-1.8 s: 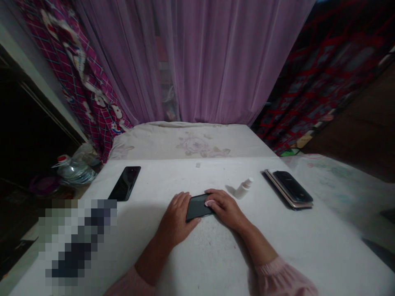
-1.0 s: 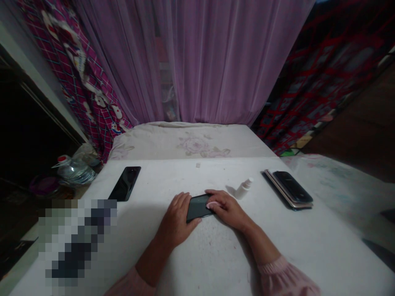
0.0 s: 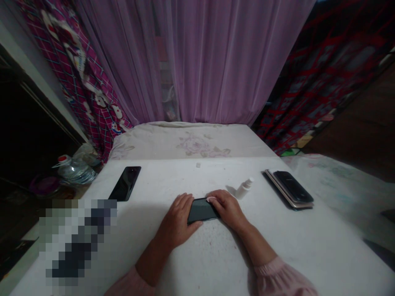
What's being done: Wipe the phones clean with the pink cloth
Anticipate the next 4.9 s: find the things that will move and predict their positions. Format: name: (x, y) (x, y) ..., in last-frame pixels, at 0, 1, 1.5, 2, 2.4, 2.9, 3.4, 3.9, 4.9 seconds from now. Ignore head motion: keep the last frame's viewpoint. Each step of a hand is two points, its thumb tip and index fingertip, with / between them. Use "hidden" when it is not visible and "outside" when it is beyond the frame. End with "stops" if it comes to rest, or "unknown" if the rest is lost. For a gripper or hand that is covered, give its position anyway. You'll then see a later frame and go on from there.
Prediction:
small pink cloth: (210, 199) (211, 203) (211, 199) (217, 211) (216, 210) (211, 199) (216, 208) (213, 204) (219, 212)
right hand: (210, 198)/(207, 199) (209, 202)/(206, 205) (209, 198)/(206, 199) (211, 215)/(210, 215) (211, 212)/(209, 213) (210, 197)/(207, 199) (211, 207)/(210, 210) (210, 202)/(208, 206) (212, 216)/(210, 216)

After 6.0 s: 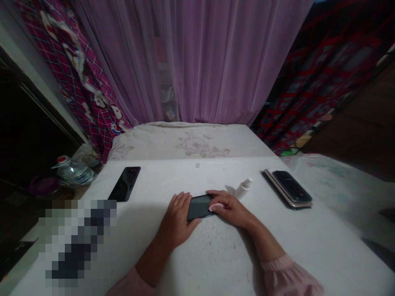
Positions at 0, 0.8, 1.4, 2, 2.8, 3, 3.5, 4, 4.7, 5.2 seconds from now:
small pink cloth: (215, 206) (212, 200) (216, 206) (214, 205) (215, 206) (219, 212) (214, 204) (211, 199) (218, 210) (211, 199)
right hand: (211, 207)/(209, 209) (210, 198)/(207, 200) (211, 206)/(210, 209) (210, 204)/(208, 208) (211, 206)/(210, 209) (213, 217)/(211, 217) (210, 203)/(208, 207) (210, 198)/(207, 199) (212, 214)/(210, 214) (209, 198)/(207, 199)

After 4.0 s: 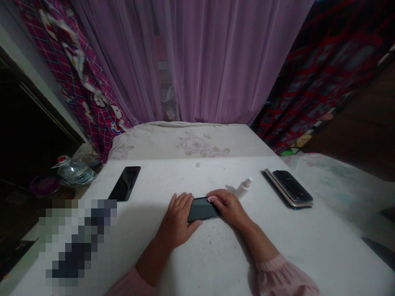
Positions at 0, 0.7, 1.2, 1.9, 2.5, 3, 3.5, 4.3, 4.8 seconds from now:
small pink cloth: (212, 199) (218, 210) (212, 199) (221, 211) (213, 200) (215, 203) (217, 207) (213, 200) (219, 210)
right hand: (210, 197)/(207, 199) (212, 213)/(210, 214) (210, 197)/(207, 199) (214, 216)/(213, 216) (210, 198)/(208, 201) (211, 202)/(210, 205) (212, 209)/(211, 212) (210, 200)/(208, 202) (213, 215)/(212, 215)

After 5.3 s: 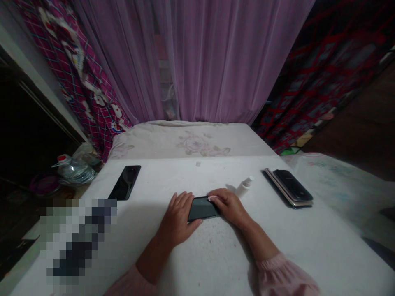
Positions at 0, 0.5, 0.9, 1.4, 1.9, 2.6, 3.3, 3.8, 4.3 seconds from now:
small pink cloth: (212, 198) (217, 205) (220, 209) (213, 200) (216, 203) (215, 203) (217, 204) (218, 208) (212, 198)
right hand: (210, 196)/(208, 199) (212, 206)/(211, 208) (214, 214)/(212, 215) (210, 198)/(208, 201) (211, 202)/(210, 205) (211, 202)/(209, 205) (211, 203)/(210, 207) (212, 210)/(211, 212) (210, 197)/(207, 199)

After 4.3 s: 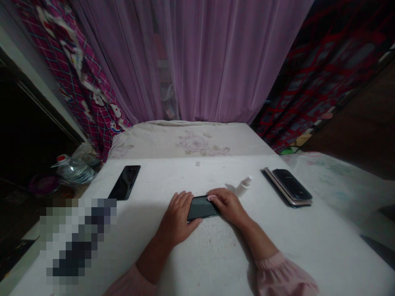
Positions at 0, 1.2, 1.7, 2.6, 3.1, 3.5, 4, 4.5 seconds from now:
small pink cloth: (212, 197) (213, 201) (214, 204) (214, 202) (215, 205) (211, 197) (219, 209) (211, 198)
right hand: (209, 196)/(207, 198) (209, 200)/(208, 202) (210, 205)/(209, 207) (210, 201)/(208, 203) (210, 206)/(209, 208) (209, 196)/(207, 198) (213, 214)/(211, 214) (209, 196)/(206, 198)

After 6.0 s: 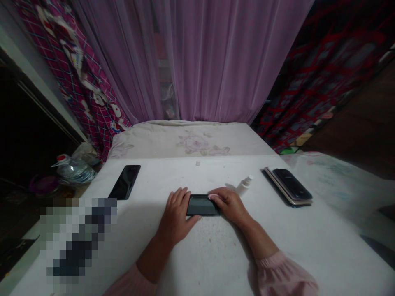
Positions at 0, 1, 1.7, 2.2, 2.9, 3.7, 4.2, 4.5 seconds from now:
black smartphone: (201, 205) (197, 204) (199, 206) (207, 218) (208, 218) (199, 213) stops
small pink cloth: (212, 197) (205, 202) (210, 208) (208, 199) (210, 204) (203, 199) (203, 199) (205, 195)
left hand: (198, 214)/(192, 193) (202, 223)/(191, 193) (201, 224)/(194, 194) (206, 239)/(203, 200) (208, 237)/(203, 201) (195, 226)/(196, 196) (196, 224)/(193, 196) (196, 220)/(193, 193)
right hand: (211, 195)/(208, 197) (204, 201)/(201, 201) (205, 209)/(203, 210) (206, 198)/(204, 198) (206, 204)/(205, 205) (200, 198)/(198, 199) (201, 199)/(199, 200) (204, 194)/(201, 195)

